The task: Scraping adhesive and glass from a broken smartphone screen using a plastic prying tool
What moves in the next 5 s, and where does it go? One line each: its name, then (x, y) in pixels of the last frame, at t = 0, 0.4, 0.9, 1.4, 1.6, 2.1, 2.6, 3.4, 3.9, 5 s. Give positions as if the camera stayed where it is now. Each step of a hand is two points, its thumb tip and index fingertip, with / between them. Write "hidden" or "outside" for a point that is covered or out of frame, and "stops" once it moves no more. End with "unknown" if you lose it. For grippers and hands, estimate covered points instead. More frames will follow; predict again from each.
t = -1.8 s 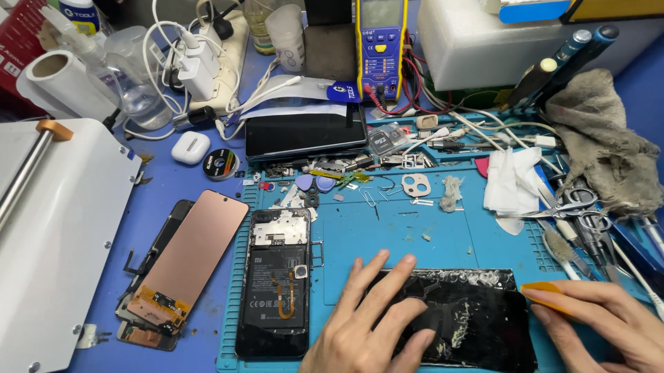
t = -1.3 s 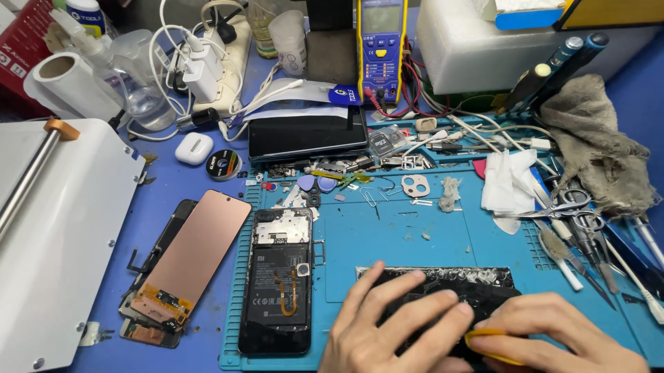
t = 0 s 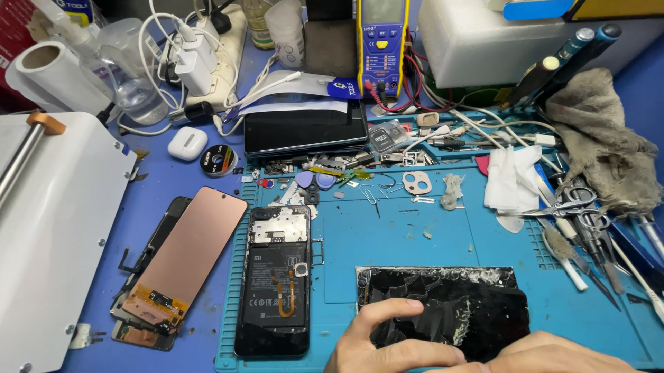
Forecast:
yellow plastic prying pick: hidden (518, 306) (504, 299) (479, 301) (474, 307) (485, 308) (483, 308) (453, 306) (464, 305) (464, 307)
left hand: (449, 372)/(482, 365) (476, 372)/(455, 311) (453, 349)/(421, 271) (448, 349)/(415, 268) (447, 354)/(415, 267) (447, 356)/(413, 267) (448, 357)/(412, 270) stops
right hand: outside (527, 343)/(507, 314) (526, 297)/(498, 289) (497, 314)/(476, 295) (495, 326)/(472, 297) (509, 328)/(475, 299) (504, 318)/(474, 298) (472, 326)/(451, 300) (486, 336)/(461, 301) (484, 332)/(460, 303)

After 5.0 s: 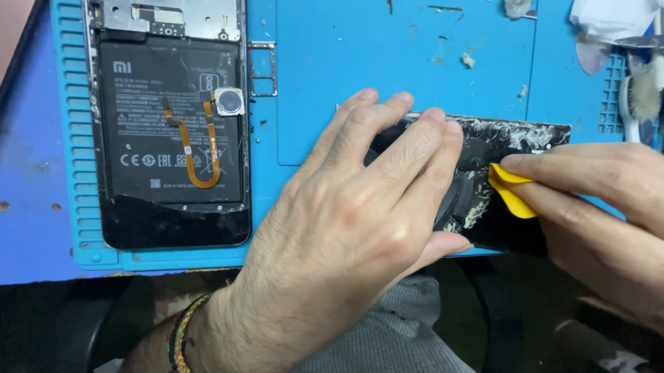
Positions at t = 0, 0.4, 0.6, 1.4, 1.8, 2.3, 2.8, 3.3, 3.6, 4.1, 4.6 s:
yellow plastic prying pick: (509, 189) (500, 195) (501, 191) (512, 194) (498, 194) (514, 194) (494, 198) (509, 190) (507, 189) (513, 203) (493, 195)
right hand: (534, 227)/(503, 182) (536, 231)/(502, 192) (535, 229)/(504, 184) (533, 228)/(506, 183) (535, 231)/(501, 186) (548, 237)/(511, 183) (535, 231)/(497, 189) (540, 220)/(505, 179) (552, 220)/(505, 177) (536, 224)/(504, 186) (530, 222)/(494, 189)

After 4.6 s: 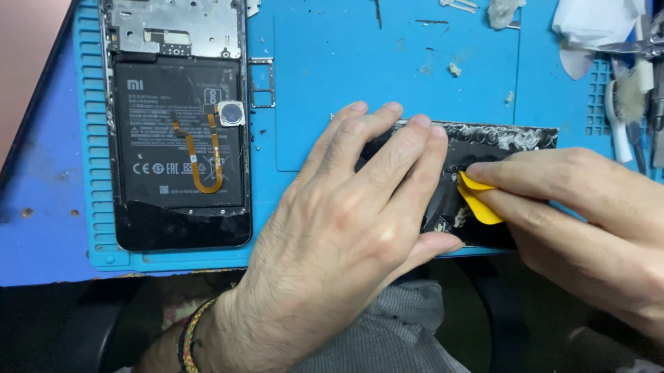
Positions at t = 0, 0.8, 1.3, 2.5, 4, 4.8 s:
yellow plastic prying pick: (478, 196) (499, 193) (474, 200) (493, 205) (512, 207) (484, 221)
right hand: (514, 221)/(479, 190) (520, 233)/(488, 186) (516, 232)/(476, 186) (525, 234)/(495, 198) (540, 243)/(503, 198) (528, 253)/(485, 210)

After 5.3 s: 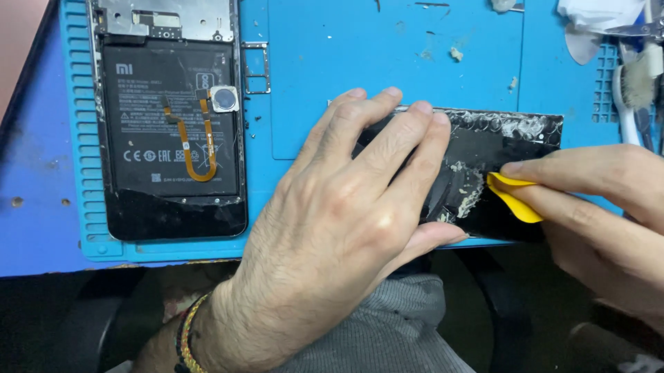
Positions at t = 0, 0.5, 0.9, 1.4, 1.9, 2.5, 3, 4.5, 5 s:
yellow plastic prying pick: (513, 196) (488, 200) (489, 213) (500, 201) (491, 203) (494, 198) (485, 198) (476, 195) (503, 199)
right hand: (534, 231)/(494, 185) (523, 223)/(489, 188) (520, 239)/(486, 198) (525, 227)/(491, 189) (520, 227)/(484, 188) (522, 216)/(491, 186) (511, 227)/(477, 189) (514, 217)/(476, 183) (528, 230)/(493, 188)

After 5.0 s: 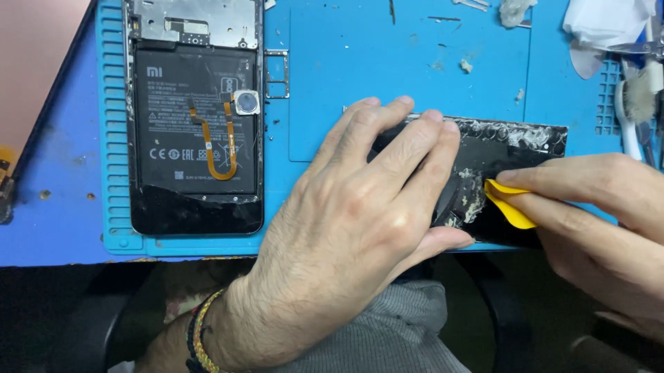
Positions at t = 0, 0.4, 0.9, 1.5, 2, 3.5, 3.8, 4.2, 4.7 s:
yellow plastic prying pick: (508, 202) (519, 205) (488, 196) (475, 211) (482, 207) (507, 201) (477, 200) (477, 201) (484, 213)
right hand: (532, 232)/(499, 192) (536, 226)/(503, 190) (514, 210)/(484, 184) (508, 222)/(474, 193) (515, 223)/(478, 190) (525, 214)/(493, 185) (505, 216)/(473, 189) (513, 223)/(475, 190) (525, 239)/(484, 194)

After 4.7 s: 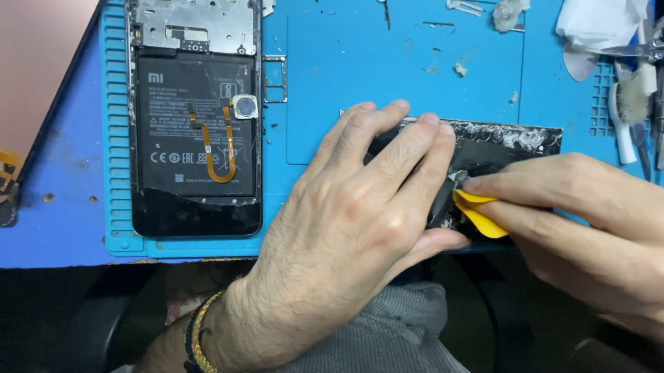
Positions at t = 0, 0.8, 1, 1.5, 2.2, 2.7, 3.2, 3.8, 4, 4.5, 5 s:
yellow plastic prying pick: (478, 212) (462, 202) (498, 197) (464, 197) (463, 198) (468, 198) (485, 195) (461, 194) (484, 191) (464, 194) (466, 202)
left hand: (463, 253)/(446, 131) (456, 249)/(440, 130) (459, 251)/(440, 131) (458, 251)/(440, 132) (457, 249)/(429, 139) (457, 251)/(433, 136) (464, 251)/(435, 138) (459, 253)/(439, 131) (462, 252)/(438, 133) (461, 253)/(442, 133) (462, 248)/(449, 131)
right hand: (518, 238)/(478, 194) (494, 225)/(463, 195) (518, 224)/(481, 187) (502, 228)/(463, 186) (491, 205)/(464, 184) (495, 212)/(466, 183) (503, 211)/(473, 179) (490, 208)/(457, 179) (501, 201)/(473, 179) (492, 207)/(459, 182) (484, 217)/(464, 186)

